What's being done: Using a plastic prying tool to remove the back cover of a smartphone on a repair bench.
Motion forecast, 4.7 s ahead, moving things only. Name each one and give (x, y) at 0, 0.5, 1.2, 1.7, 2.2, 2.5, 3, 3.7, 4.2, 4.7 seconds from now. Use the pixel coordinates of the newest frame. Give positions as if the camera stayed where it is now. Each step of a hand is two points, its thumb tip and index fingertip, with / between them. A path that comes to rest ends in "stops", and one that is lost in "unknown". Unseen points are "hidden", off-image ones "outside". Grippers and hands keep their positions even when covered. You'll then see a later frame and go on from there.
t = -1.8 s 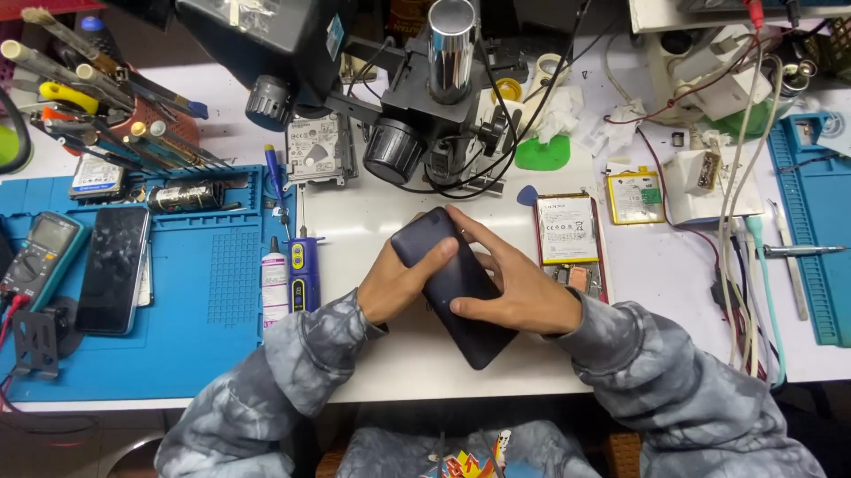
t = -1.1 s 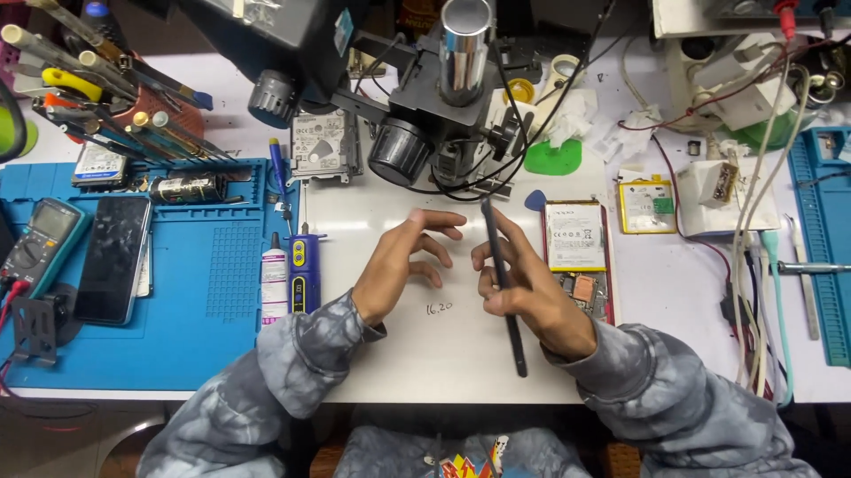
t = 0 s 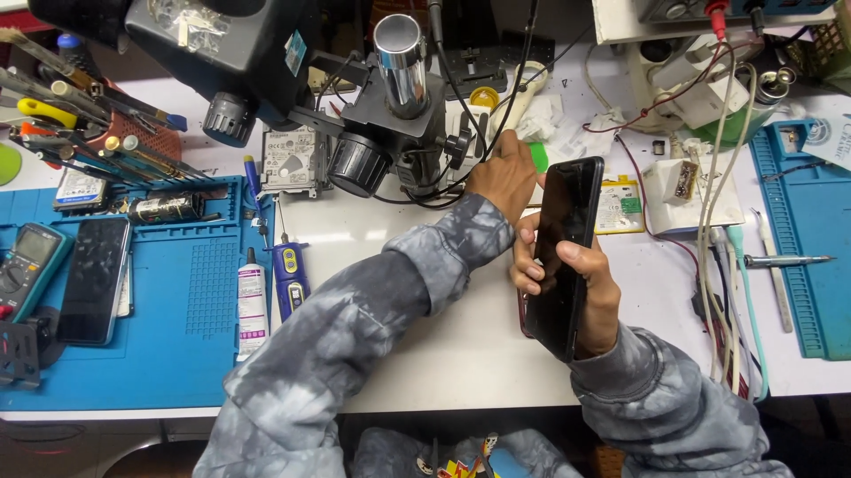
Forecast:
black smartphone: (564, 259) (562, 260) (472, 270) (467, 281) (471, 281) (471, 281) (472, 278) (464, 280) stops
green plastic prying card: (531, 158) (522, 187) (411, 300) (418, 316) (417, 328) (418, 334) (421, 335) (416, 338) (415, 333) (418, 329)
left hand: (517, 169)/(512, 148) (520, 200)/(512, 195) (436, 312)/(434, 298) (437, 324)/(445, 320) (438, 337)/(442, 338) (439, 341)/(441, 344) (444, 341)/(433, 351) (440, 341)/(421, 358) (436, 332)/(421, 356) (438, 329)/(413, 349)
right hand: (563, 246)/(536, 219) (556, 251)/(531, 222) (451, 260)/(458, 209) (453, 289)/(453, 220) (455, 282)/(457, 221) (455, 283)/(457, 223) (452, 281)/(460, 219) (445, 284)/(449, 222) (448, 280)/(448, 221) (448, 272)/(446, 224)

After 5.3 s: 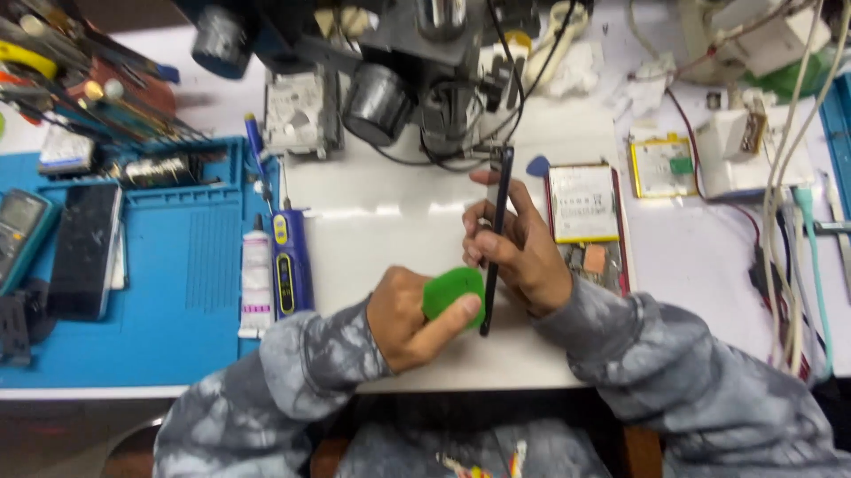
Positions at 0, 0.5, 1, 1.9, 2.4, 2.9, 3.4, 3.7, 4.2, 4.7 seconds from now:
black smartphone: (497, 240) (497, 241) (498, 242) (505, 227) (506, 229) (508, 227) stops
green plastic prying card: (453, 296) (455, 298) (457, 295) (458, 300) (456, 289) (452, 287) (459, 303) (453, 287) (420, 266) (429, 255)
left hand: (475, 300)/(452, 325) (478, 304)/(454, 329) (474, 299)/(446, 321) (474, 296)/(449, 321) (478, 290)/(453, 322) (474, 283)/(455, 312) (477, 295)/(455, 315) (472, 283)/(463, 309) (439, 260)/(463, 226) (421, 290)/(475, 230)
right hand: (483, 235)/(477, 174) (483, 238)/(477, 175) (483, 232)/(478, 177) (480, 230)/(501, 171) (482, 229)/(503, 170) (484, 222)/(502, 170) (489, 218)/(509, 168) (490, 216)/(507, 169) (511, 207)/(501, 164) (509, 207)/(491, 168)

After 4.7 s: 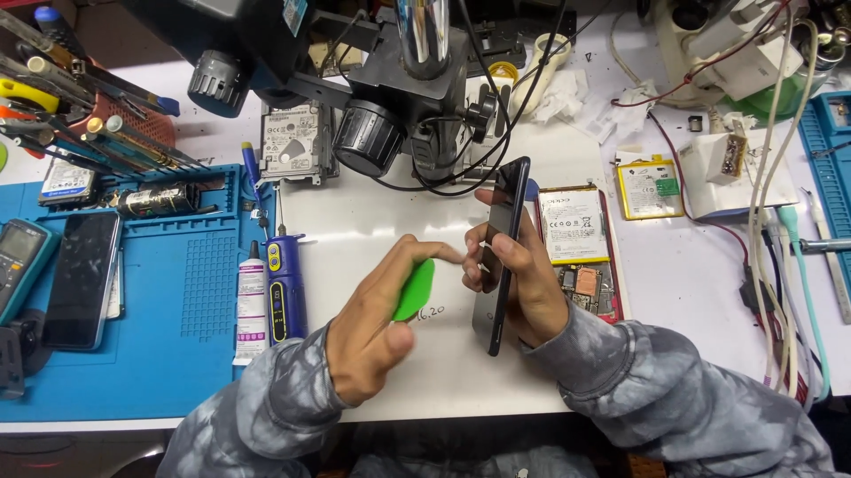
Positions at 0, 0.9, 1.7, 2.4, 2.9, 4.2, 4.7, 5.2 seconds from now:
black smartphone: (503, 256) (501, 243) (531, 234) (532, 234) (529, 233) (488, 250) (478, 253) (457, 275)
green plastic prying card: (414, 289) (444, 321) (455, 317) (457, 320) (453, 322) (436, 312) (435, 314) (404, 293)
left hand: (403, 327)/(461, 261) (466, 319)/(465, 331) (468, 320)/(454, 317) (470, 323)/(460, 320) (471, 321)/(469, 316) (464, 305)/(455, 314) (462, 305)/(453, 314) (429, 275)/(434, 285)
right hand: (496, 236)/(480, 196) (471, 261)/(489, 199) (469, 260)/(561, 180) (473, 262)/(560, 183) (473, 260)/(553, 181) (472, 294)/(506, 189) (480, 264)/(483, 191) (448, 283)/(461, 203)

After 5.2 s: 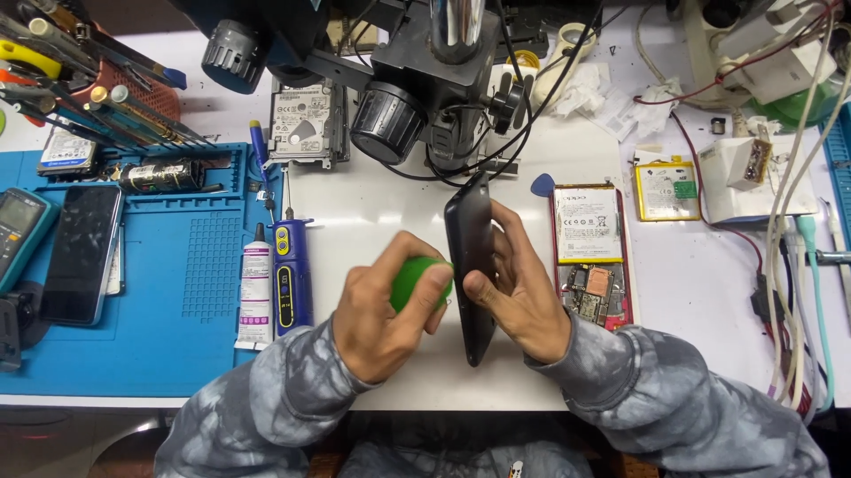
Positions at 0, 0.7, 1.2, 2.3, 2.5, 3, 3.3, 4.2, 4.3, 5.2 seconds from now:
black smartphone: (472, 268) (474, 271) (477, 275) (486, 298) (488, 302) (507, 325) (501, 325) (509, 321) stops
green plastic prying card: (420, 284) (419, 278) (421, 279) (418, 266) (418, 262) (395, 245) (409, 267) (398, 266) (399, 267) (399, 277)
left hand: (447, 268)/(451, 278) (447, 264)/(435, 274) (449, 267)/(439, 280) (446, 246)/(433, 263) (444, 239)/(434, 255) (424, 239)/(423, 242) (424, 261)/(421, 269) (401, 265)/(407, 277) (405, 270)/(408, 279) (408, 276)/(417, 276)
right hand: (464, 277)/(478, 195) (432, 310)/(480, 170) (444, 303)/(471, 185) (456, 309)/(452, 197) (456, 310)/(454, 200) (475, 305)/(424, 251) (457, 293)/(420, 306) (444, 291)/(443, 327) (439, 292)/(441, 329) (457, 331)/(456, 324)

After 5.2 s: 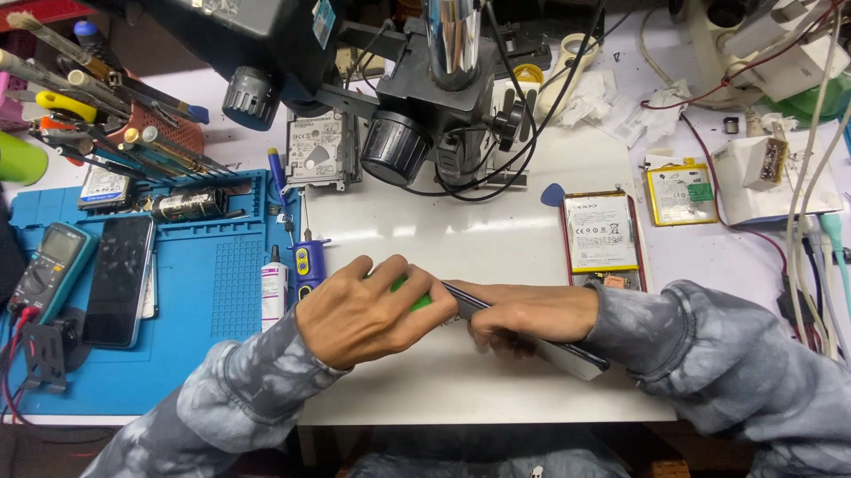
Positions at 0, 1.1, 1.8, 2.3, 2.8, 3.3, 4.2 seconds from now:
green plastic prying card: (412, 293) (435, 302) (427, 291) (429, 298) (424, 281) (418, 279) (413, 278)
left hand: (421, 292)/(429, 291) (449, 306)/(460, 301) (439, 297)/(442, 289) (443, 301)/(451, 291) (444, 285)/(445, 275) (436, 294)/(438, 278) (419, 277)/(427, 272)
right hand: (471, 344)/(471, 337) (479, 338)/(472, 340) (493, 348)/(468, 338) (496, 346)/(471, 335) (504, 341)/(486, 342) (473, 315)/(482, 333) (476, 297)/(477, 333)

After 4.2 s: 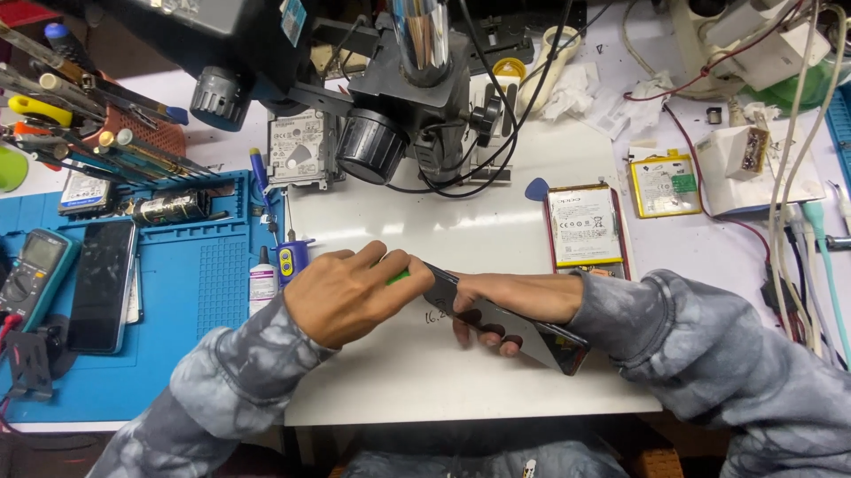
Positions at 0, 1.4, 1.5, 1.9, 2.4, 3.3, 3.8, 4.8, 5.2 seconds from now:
black smartphone: (503, 316) (505, 294) (506, 292) (504, 290) (496, 291) (481, 297) (481, 292) (485, 302) (475, 311)
green plastic prying card: (396, 276) (415, 253) (416, 251) (415, 243) (416, 259) (411, 304) (393, 281) (401, 272) (385, 276)
left hand: (402, 276)/(410, 271) (421, 257)/(420, 264) (418, 258)/(416, 265) (416, 247)/(416, 253) (421, 264)/(427, 268) (444, 291)/(433, 287) (398, 260)/(410, 267) (412, 276)/(410, 266) (401, 266)/(408, 259)
right hand: (460, 294)/(463, 330) (506, 331)/(455, 316) (507, 330)/(455, 315) (502, 320)/(444, 297) (522, 337)/(422, 245) (506, 341)/(420, 249) (502, 338)/(422, 237) (483, 337)/(429, 236) (449, 316)/(409, 287)

